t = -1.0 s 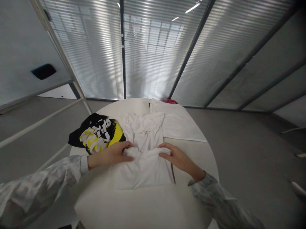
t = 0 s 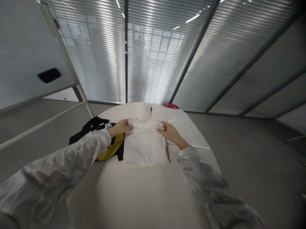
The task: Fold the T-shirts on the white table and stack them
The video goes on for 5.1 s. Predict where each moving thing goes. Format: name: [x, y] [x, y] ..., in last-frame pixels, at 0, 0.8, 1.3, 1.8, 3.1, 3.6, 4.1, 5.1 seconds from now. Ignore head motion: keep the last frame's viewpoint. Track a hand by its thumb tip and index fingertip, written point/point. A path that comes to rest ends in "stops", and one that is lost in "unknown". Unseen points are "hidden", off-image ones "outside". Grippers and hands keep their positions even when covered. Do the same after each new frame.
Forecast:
white T-shirt: [145, 142] [144, 144] [145, 143] [145, 142] [142, 136] [145, 137] [146, 136] [148, 152]
right hand: [158, 129]/[156, 126] [157, 141]/[157, 139] [159, 140]/[157, 135] [160, 130]/[158, 127] [156, 118]/[158, 111] [166, 148]/[169, 148] [170, 153]/[171, 154] [182, 174]/[184, 176]

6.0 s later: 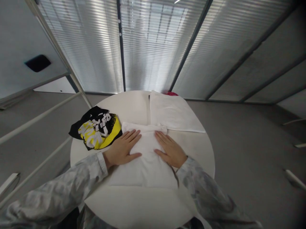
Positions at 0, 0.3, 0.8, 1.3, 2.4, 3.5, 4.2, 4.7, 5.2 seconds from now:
white T-shirt: [145, 155] [145, 155] [144, 155] [147, 102] [138, 146] [138, 136] stops
left hand: [141, 156]/[144, 137] [135, 148]/[134, 134] [134, 132]/[131, 127] [132, 88]/[125, 84] [126, 121]/[123, 117] [126, 134]/[129, 132] [118, 167]/[120, 168] [119, 126]/[116, 124] [124, 114]/[119, 113]
right hand: [156, 151]/[153, 135] [164, 145]/[161, 133] [159, 134]/[160, 129] [170, 92]/[171, 87] [155, 122]/[153, 117] [150, 131]/[148, 130] [160, 157]/[159, 159] [159, 139]/[160, 139] [152, 115]/[155, 114]

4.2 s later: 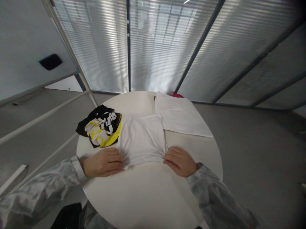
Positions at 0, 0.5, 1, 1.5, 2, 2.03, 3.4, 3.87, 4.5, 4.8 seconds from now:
white T-shirt: [142, 139] [143, 141] [144, 139] [145, 128] [149, 124] stops
left hand: [122, 168]/[124, 169] [125, 126]/[121, 123] [130, 114]/[125, 113] [128, 108]/[126, 107] [133, 122]/[131, 123] [134, 123]/[131, 124] [126, 139]/[125, 139] [126, 140]/[127, 136] [124, 143]/[120, 144] [127, 141]/[131, 139]
right hand: [165, 161]/[165, 162] [166, 142]/[166, 142] [158, 116]/[161, 115] [162, 106]/[163, 106] [167, 107]/[170, 106] [167, 108]/[170, 106] [132, 127]/[128, 126] [132, 125]/[129, 126] [133, 124]/[130, 125] [135, 126]/[131, 120]

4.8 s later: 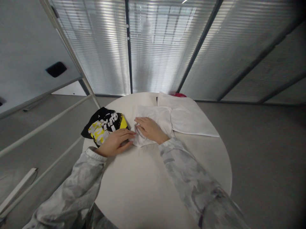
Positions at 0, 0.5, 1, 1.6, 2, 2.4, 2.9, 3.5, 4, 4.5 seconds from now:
white T-shirt: [152, 125] [153, 126] [154, 127] [153, 133] [152, 133] [152, 132] [152, 133] [161, 128] [152, 140] [152, 141]
left hand: [131, 142]/[135, 140] [133, 146]/[136, 142] [131, 141]/[137, 140] [130, 147]/[136, 145] [129, 145]/[137, 142] [127, 142]/[137, 142] [131, 144]/[137, 142] [126, 100]/[129, 105] [139, 116]/[133, 113] [137, 115]/[135, 116]
right hand: [138, 127]/[134, 122] [172, 136]/[173, 127] [175, 143]/[179, 147] [178, 154]/[175, 146] [173, 152]/[167, 146] [177, 151]/[169, 145] [178, 152]/[167, 148] [200, 114]/[194, 109] [171, 122]/[177, 116] [170, 120]/[171, 117]

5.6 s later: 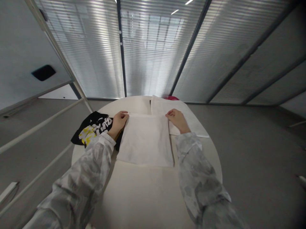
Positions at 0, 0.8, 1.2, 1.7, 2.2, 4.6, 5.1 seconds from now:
white T-shirt: [146, 140] [145, 140] [145, 140] [145, 140] [147, 139] [174, 118] [174, 117]
left hand: [129, 115]/[128, 114] [135, 119]/[135, 115] [141, 129]/[139, 119] [135, 119]/[129, 112] [138, 115]/[135, 112] [158, 99]/[157, 102] [162, 99]/[158, 101]
right hand: [166, 115]/[168, 115] [161, 116]/[160, 113] [153, 130]/[156, 119] [159, 121]/[161, 115] [160, 120]/[160, 118] [191, 104]/[190, 106] [188, 104]/[191, 102]

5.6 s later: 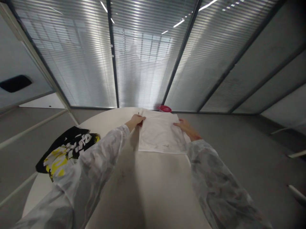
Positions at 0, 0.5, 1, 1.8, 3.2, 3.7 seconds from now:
black and yellow printed T-shirt: [67, 151] [67, 151] [67, 151] [67, 151] [119, 162] [115, 149]
left hand: [148, 118]/[144, 120] [154, 147]/[157, 135] [145, 149]/[150, 143] [141, 166]/[141, 165] [111, 180]/[119, 165] [109, 153]/[112, 151]
right hand: [174, 123]/[177, 121] [169, 143]/[169, 132] [168, 151]/[164, 139] [163, 160]/[158, 157] [150, 159]/[141, 151] [133, 167]/[128, 151]

